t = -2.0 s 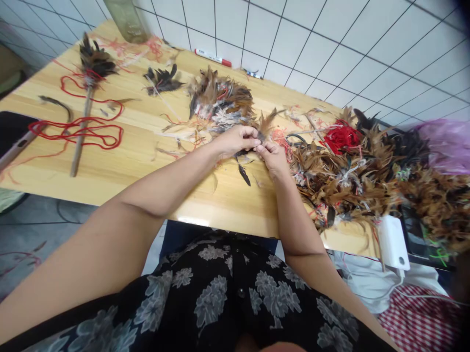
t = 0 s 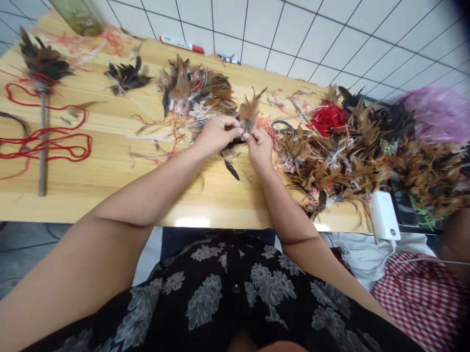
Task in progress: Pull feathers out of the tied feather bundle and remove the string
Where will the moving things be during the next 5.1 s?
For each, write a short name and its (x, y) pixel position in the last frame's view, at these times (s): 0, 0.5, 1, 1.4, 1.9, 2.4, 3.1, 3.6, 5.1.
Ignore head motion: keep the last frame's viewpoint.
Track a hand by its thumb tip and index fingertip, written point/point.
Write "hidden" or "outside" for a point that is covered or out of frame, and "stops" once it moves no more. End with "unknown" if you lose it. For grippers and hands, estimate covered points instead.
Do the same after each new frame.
small bunch of brown feathers: (249, 113) (244, 117) (237, 111) (250, 119) (229, 109) (232, 114) (238, 116) (237, 119) (251, 115)
left hand: (243, 135)/(240, 134) (246, 135)/(235, 134) (246, 131)/(235, 132) (241, 143)/(236, 136) (241, 124)/(234, 126) (245, 127)/(239, 131) (248, 139)/(234, 133) (251, 136)/(238, 133) (209, 125)/(213, 127)
right hand: (239, 132)/(247, 142) (231, 136)/(241, 146) (230, 137)/(237, 143) (244, 141)/(239, 144) (239, 135)/(236, 137) (240, 135)/(238, 140) (229, 131)/(241, 141) (228, 128)/(240, 143) (240, 129)/(243, 138)

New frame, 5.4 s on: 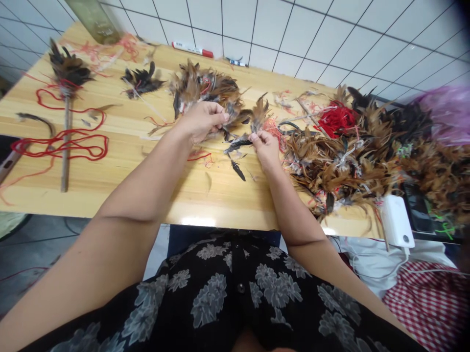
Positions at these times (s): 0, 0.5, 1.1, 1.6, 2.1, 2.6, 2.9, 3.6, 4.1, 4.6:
small bunch of brown feathers: (258, 116) (254, 117) (251, 117) (251, 117) (249, 118) (245, 121) (245, 124) (253, 116) (253, 116) (259, 114)
left hand: (227, 119)/(223, 120) (248, 138)/(239, 136) (255, 141)/(240, 136) (254, 140)/(242, 134) (258, 139)/(243, 137) (257, 139)/(247, 142) (259, 137)/(245, 137) (242, 128)/(245, 126) (247, 131)/(242, 128) (246, 125)/(239, 127)
right hand: (246, 132)/(249, 140) (244, 134)/(250, 144) (234, 131)/(249, 146) (234, 132)/(248, 146) (233, 135)/(247, 147) (232, 138)/(246, 147) (233, 132)/(244, 146) (242, 132)/(251, 142) (241, 133)/(251, 142) (247, 123)/(256, 139)

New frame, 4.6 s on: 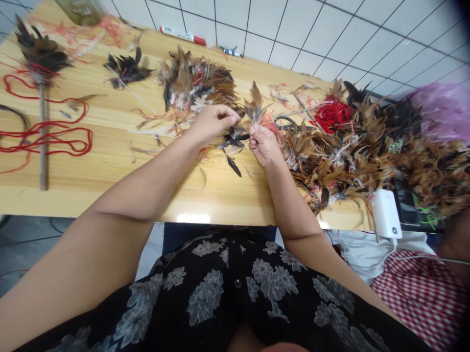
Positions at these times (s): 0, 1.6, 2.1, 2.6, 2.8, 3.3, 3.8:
small bunch of brown feathers: (255, 108) (233, 109) (237, 109) (239, 110) (242, 107) (235, 106) (244, 107)
right hand: (243, 117)/(252, 133) (232, 125)/(242, 135) (230, 133)/(243, 139) (237, 126)/(245, 139) (235, 123)/(246, 140) (238, 122)/(240, 137) (238, 119)/(244, 136)

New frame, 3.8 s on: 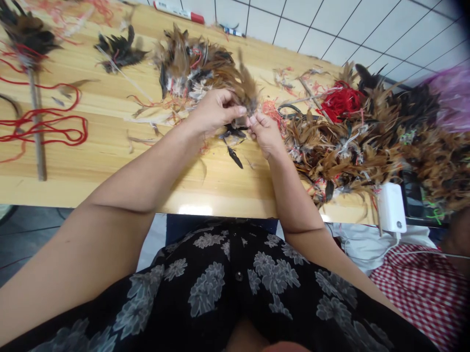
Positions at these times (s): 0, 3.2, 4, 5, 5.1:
dark curved feather: hidden (236, 103) (239, 105) (223, 93) (224, 95)

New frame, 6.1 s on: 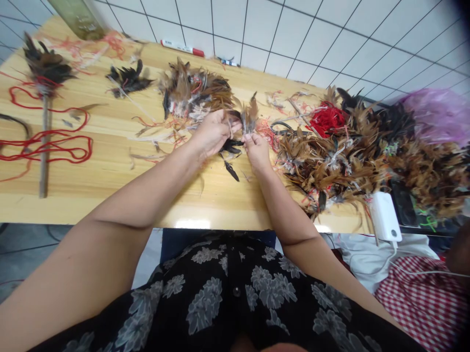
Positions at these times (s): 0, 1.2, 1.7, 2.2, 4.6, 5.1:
small bunch of brown feathers: (250, 116) (248, 115) (241, 121) (254, 119) (261, 111) (256, 110)
left hand: (241, 128)/(236, 118) (240, 128)/(236, 121) (239, 121)/(234, 123) (239, 125)/(232, 127) (210, 133)/(210, 133) (210, 123)/(214, 122)
right hand: (239, 126)/(241, 141) (237, 131)/(238, 143) (223, 135)/(233, 147) (239, 128)/(246, 139) (249, 123)/(250, 138) (246, 126)/(246, 137)

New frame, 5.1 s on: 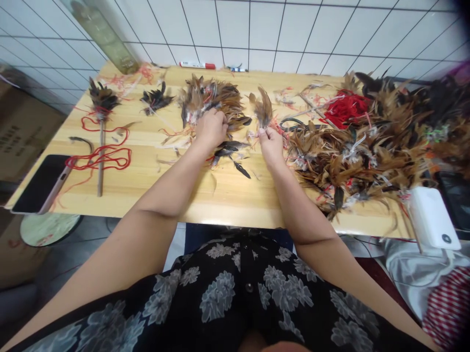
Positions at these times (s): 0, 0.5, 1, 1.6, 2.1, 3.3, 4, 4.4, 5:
small bunch of brown feathers: (263, 110) (260, 113) (260, 113) (258, 113) (248, 119) (255, 118) (253, 118) (256, 117) (232, 112)
left hand: (222, 128)/(226, 126) (240, 118)/(228, 119) (231, 112)/(213, 114) (226, 103)/(211, 109) (246, 123)/(235, 126) (256, 131)/(242, 131) (254, 130)/(240, 126) (256, 135)/(247, 139) (250, 121)/(242, 129)
right hand: (255, 127)/(256, 137) (251, 130)/(251, 140) (250, 125)/(252, 140) (249, 125)/(250, 140) (239, 130)/(246, 143) (241, 129)/(250, 142) (239, 134)/(247, 144) (247, 136)/(250, 144) (235, 134)/(242, 144)

